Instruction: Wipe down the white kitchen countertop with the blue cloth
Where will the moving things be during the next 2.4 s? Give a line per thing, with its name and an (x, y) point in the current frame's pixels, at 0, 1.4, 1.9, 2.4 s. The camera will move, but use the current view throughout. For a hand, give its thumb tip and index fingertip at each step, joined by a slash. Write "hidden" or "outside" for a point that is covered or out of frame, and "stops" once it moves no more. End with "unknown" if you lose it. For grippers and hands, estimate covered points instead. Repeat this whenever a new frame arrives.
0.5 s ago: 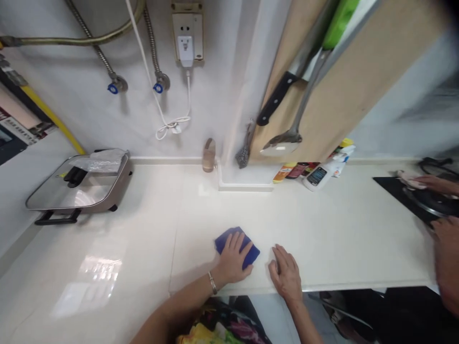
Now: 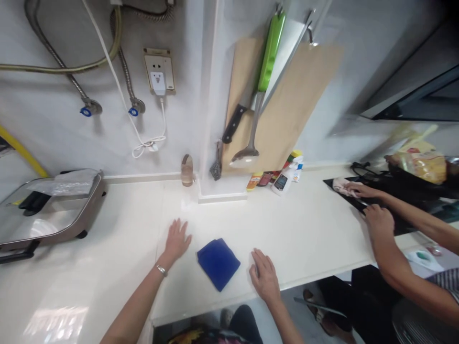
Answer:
left hand: (189, 234)/(186, 223) (172, 228)/(166, 219) (172, 228)/(166, 219) (192, 231)/(189, 224)

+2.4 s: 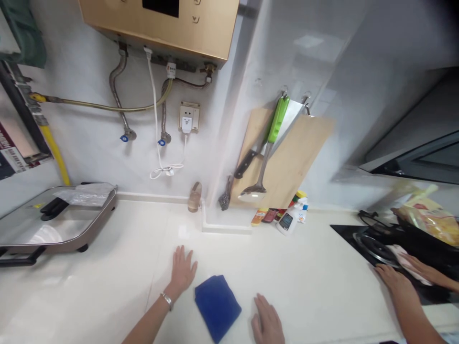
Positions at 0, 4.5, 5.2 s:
blue cloth: (217, 306) (205, 209) (228, 274)
left hand: (193, 261)/(191, 252) (210, 208)/(208, 207) (231, 262)/(234, 270)

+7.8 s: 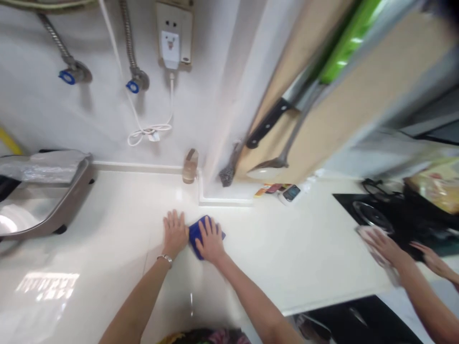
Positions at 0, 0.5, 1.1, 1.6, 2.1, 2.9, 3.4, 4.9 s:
blue cloth: (205, 236) (289, 276) (293, 232) (269, 206) (271, 237) (244, 296) (268, 306) (189, 224)
left hand: (184, 227)/(182, 214) (187, 224)/(184, 210) (189, 223)/(186, 209) (186, 223)/(184, 210) (188, 225)/(184, 211) (185, 244)/(186, 229) (115, 269)/(109, 253) (112, 275)/(104, 254)
right hand: (195, 241)/(199, 223) (284, 273)/(288, 258) (286, 225)/(298, 224) (265, 202)/(271, 197) (264, 236)/(271, 226) (236, 296)/(243, 275) (259, 303)/(269, 285) (183, 226)/(189, 211)

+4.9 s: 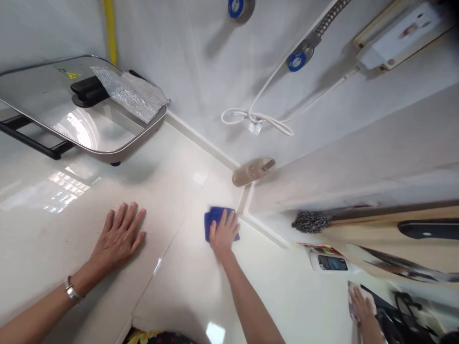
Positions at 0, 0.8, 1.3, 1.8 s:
blue cloth: (221, 224) (211, 177) (218, 206) (227, 198)
right hand: (215, 222)/(226, 211) (204, 176)/(213, 167) (213, 202)/(224, 194) (224, 191)/(237, 189)

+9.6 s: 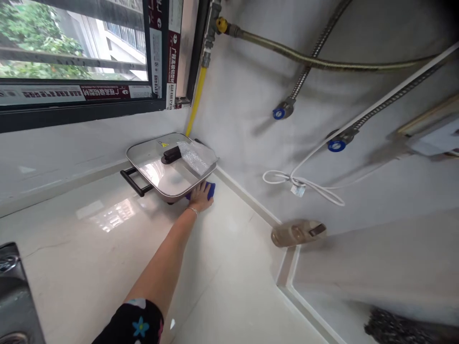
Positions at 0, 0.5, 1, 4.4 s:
blue cloth: (202, 191) (218, 215) (253, 296) (110, 192)
left hand: (212, 198)/(210, 185) (232, 229)/(229, 211) (270, 333)/(272, 299) (130, 190)/(119, 180)

